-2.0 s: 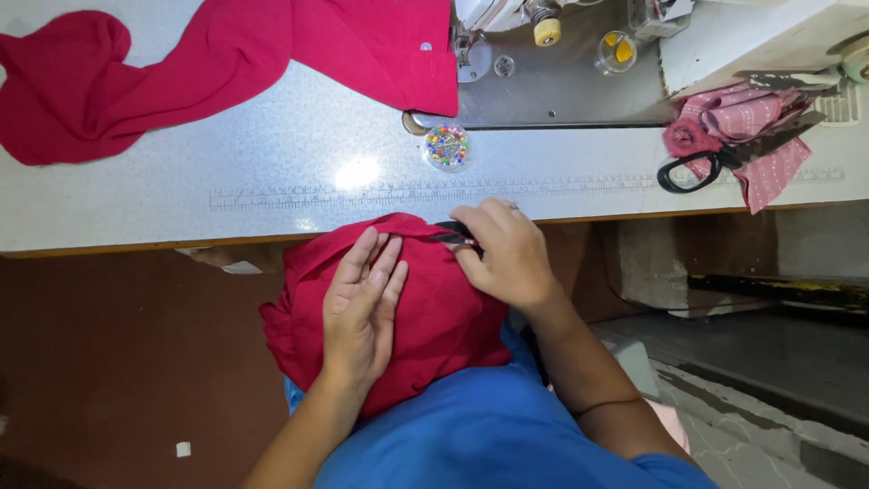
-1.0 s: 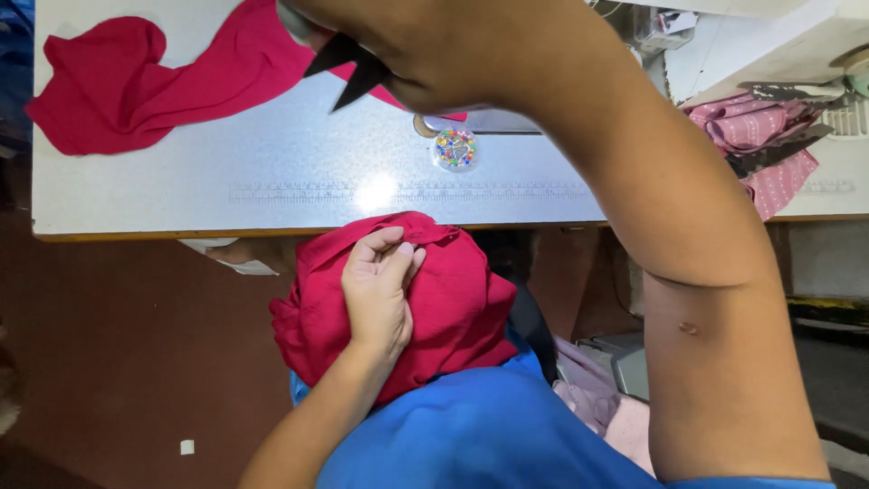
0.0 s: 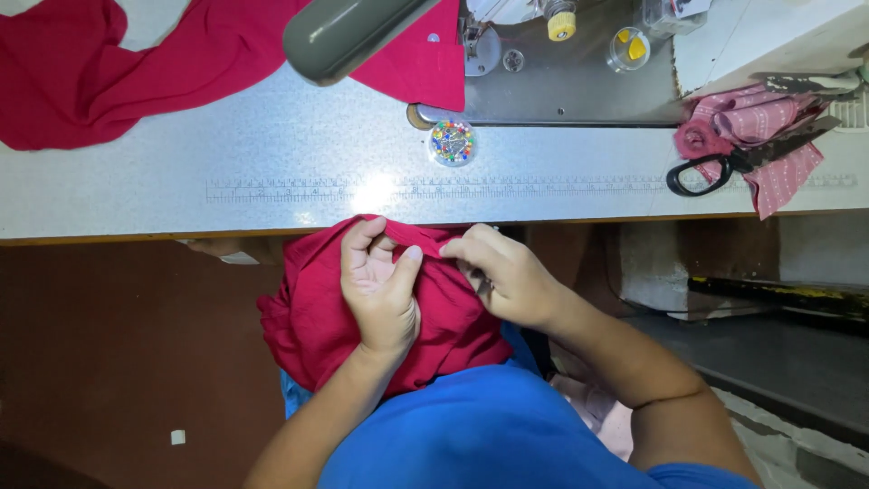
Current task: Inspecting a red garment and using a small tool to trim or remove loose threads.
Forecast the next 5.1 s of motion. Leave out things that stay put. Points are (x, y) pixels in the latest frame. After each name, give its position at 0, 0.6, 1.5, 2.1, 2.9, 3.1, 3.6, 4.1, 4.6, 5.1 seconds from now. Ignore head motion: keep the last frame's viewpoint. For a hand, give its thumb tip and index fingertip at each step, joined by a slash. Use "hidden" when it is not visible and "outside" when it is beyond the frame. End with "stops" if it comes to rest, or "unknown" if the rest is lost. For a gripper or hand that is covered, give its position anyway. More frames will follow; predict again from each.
small thread snips: (474, 274) (467, 255) (456, 263) (454, 260) (446, 258) (445, 257) (445, 256) (446, 256) (441, 258) (442, 263)
left hand: (417, 245)/(380, 225) (418, 256)/(374, 230) (423, 260)/(379, 230) (426, 261)/(382, 230) (429, 262)/(380, 232) (428, 263)/(379, 234) (428, 264)/(378, 237) (428, 266)/(378, 239) (413, 267)/(375, 246) (414, 264)/(391, 239)
right hand: (460, 263)/(442, 258) (452, 273)/(440, 231) (453, 270)/(446, 249) (453, 263)/(443, 248) (444, 259)/(433, 247) (442, 257)/(435, 249) (442, 257)/(437, 249) (443, 256)/(435, 251) (440, 255)/(433, 254) (442, 261)/(439, 258)

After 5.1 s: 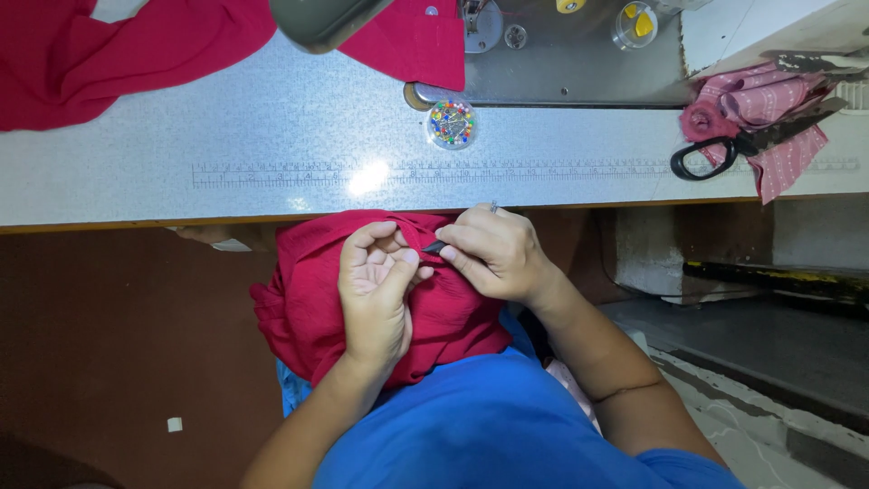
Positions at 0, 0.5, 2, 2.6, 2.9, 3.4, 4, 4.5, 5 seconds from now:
left hand: (412, 250)/(388, 225) (414, 248)/(403, 225) (421, 257)/(393, 240) (400, 257)/(372, 255) (412, 255)/(373, 259) (421, 255)/(379, 257) (422, 254)/(380, 256) (423, 255)/(383, 259) (427, 253)/(387, 258)

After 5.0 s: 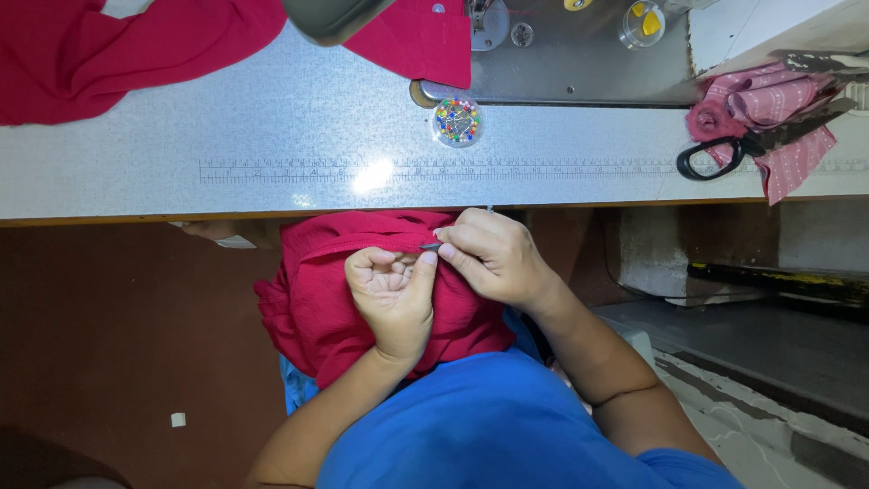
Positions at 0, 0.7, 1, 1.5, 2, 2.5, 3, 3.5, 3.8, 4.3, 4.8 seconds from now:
left hand: (430, 251)/(390, 255) (430, 254)/(395, 255) (433, 254)/(396, 255) (395, 255)/(366, 255) (406, 252)/(370, 252) (411, 253)/(375, 253) (412, 255)/(376, 256) (417, 255)/(377, 255) stops

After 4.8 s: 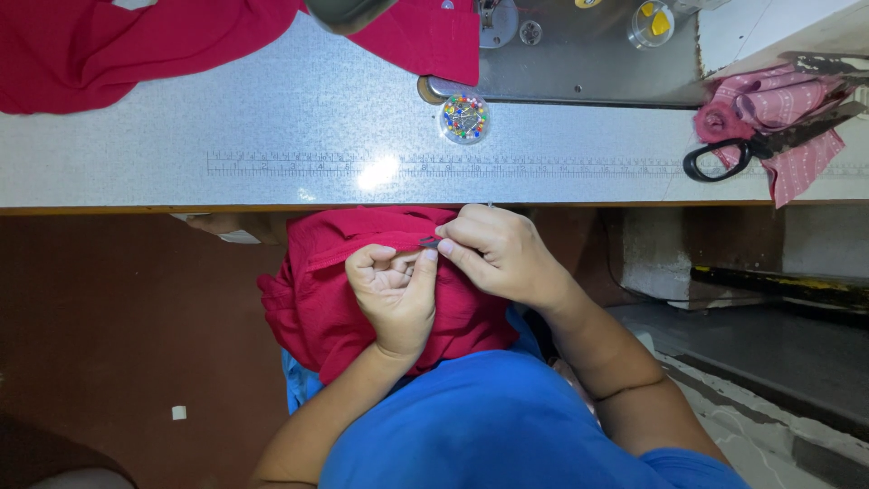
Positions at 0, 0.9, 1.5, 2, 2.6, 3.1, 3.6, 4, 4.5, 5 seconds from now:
small thread snips: (434, 242) (437, 246) (434, 246) (435, 246) (437, 242) (576, 154) (445, 241) (477, 269) (479, 244) (447, 246)
left hand: (428, 250)/(388, 251) (418, 253)/(376, 252) (422, 255)/(380, 254) (426, 253)/(378, 252) (430, 255)/(374, 239) (396, 245)/(368, 236) (405, 253)/(375, 243) (397, 242)/(374, 247) (407, 252)/(381, 249) (411, 259)/(353, 252)
right hand: (443, 242)/(445, 252) (440, 246)/(442, 248) (439, 245)/(445, 251) (442, 244)/(446, 250) (440, 246)/(438, 236) (577, 158)/(562, 141) (445, 235)/(428, 228) (476, 252)/(466, 255) (483, 255)/(472, 227) (455, 257)/(448, 232)

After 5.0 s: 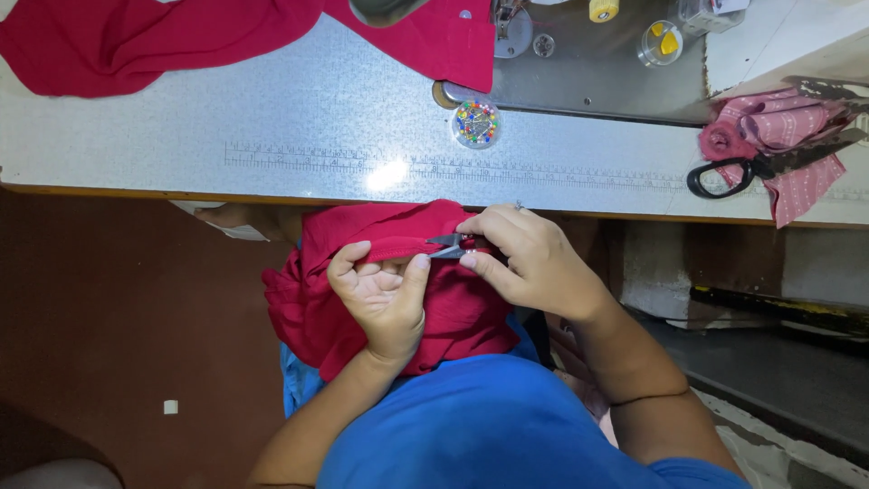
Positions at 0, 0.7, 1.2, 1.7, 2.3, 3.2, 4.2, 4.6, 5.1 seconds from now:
left hand: (419, 259)/(363, 248) (427, 265)/(372, 251) (433, 264)/(374, 250) (434, 263)/(374, 250) (436, 261)/(373, 248) (438, 263)/(379, 243) (444, 264)/(384, 240) (401, 258)/(348, 242) (416, 257)/(356, 240)
right hand: (463, 256)/(458, 233) (455, 254)/(456, 242) (459, 251)/(459, 243) (458, 250)/(456, 244) (458, 250)/(456, 244) (451, 253)/(453, 245) (452, 247)/(455, 246) (451, 249)/(453, 247) (446, 253)/(447, 239)

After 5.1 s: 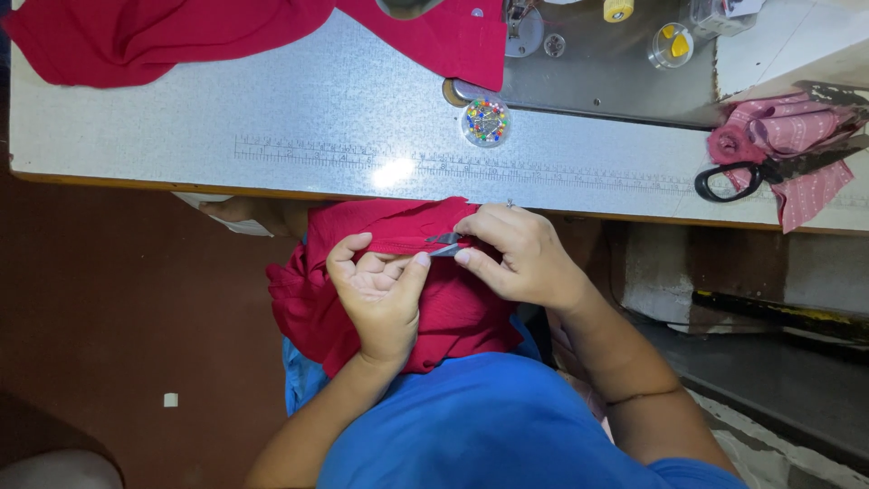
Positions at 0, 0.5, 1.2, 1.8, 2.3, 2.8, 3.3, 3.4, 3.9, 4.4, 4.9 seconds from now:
small thread snips: (454, 243) (448, 244) (451, 245) (449, 246) (447, 245) (449, 247) (450, 247) (450, 247) (449, 247) (451, 249) (469, 259)
left hand: (424, 255)/(364, 238) (429, 258)/(370, 237) (432, 257)/(372, 238) (435, 259)/(376, 240) (437, 260)/(379, 242) (442, 262)/(384, 243) (442, 267)/(391, 246) (442, 266)/(393, 246) (442, 265)/(392, 245) (442, 267)/(389, 242) (428, 256)/(384, 232)

